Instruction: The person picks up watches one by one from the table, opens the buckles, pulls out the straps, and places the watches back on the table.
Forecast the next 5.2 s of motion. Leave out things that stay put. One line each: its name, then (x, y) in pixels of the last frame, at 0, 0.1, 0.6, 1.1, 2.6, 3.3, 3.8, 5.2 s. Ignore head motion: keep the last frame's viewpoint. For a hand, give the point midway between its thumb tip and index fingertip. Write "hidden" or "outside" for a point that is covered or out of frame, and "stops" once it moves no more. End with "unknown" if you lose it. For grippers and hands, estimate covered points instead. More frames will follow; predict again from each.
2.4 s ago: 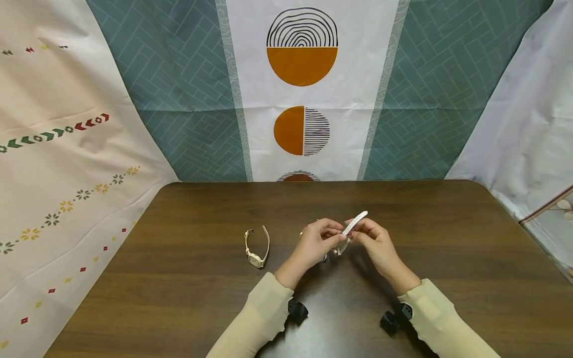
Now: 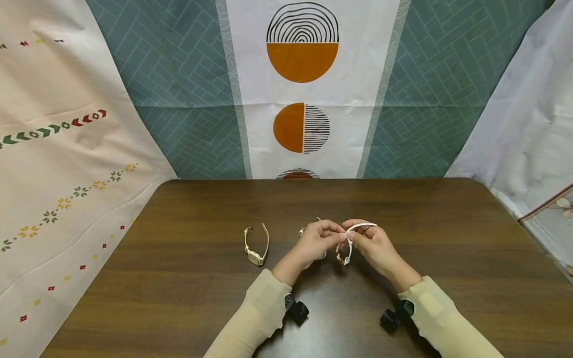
white strap wristwatch: (346, 247) (346, 247) (346, 246) (346, 243) (343, 244) (345, 243) (344, 244) (369, 253)
left hand: (343, 237) (343, 236) (343, 234) (339, 229) (341, 233) (338, 231) (335, 227) (357, 236)
right hand: (342, 231) (343, 230) (345, 229) (345, 229) (345, 229) (349, 225) (351, 223) (380, 235)

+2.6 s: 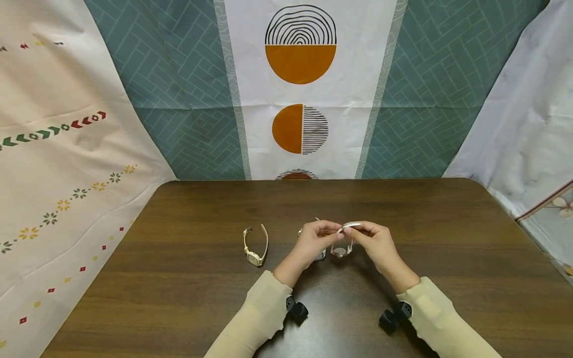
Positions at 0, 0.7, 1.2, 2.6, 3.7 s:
white strap wristwatch: (342, 244) (344, 243) (343, 244) (368, 253) (370, 252)
left hand: (340, 233) (337, 231) (333, 227) (355, 236) (356, 236)
right hand: (344, 229) (347, 225) (350, 223) (378, 235) (384, 238)

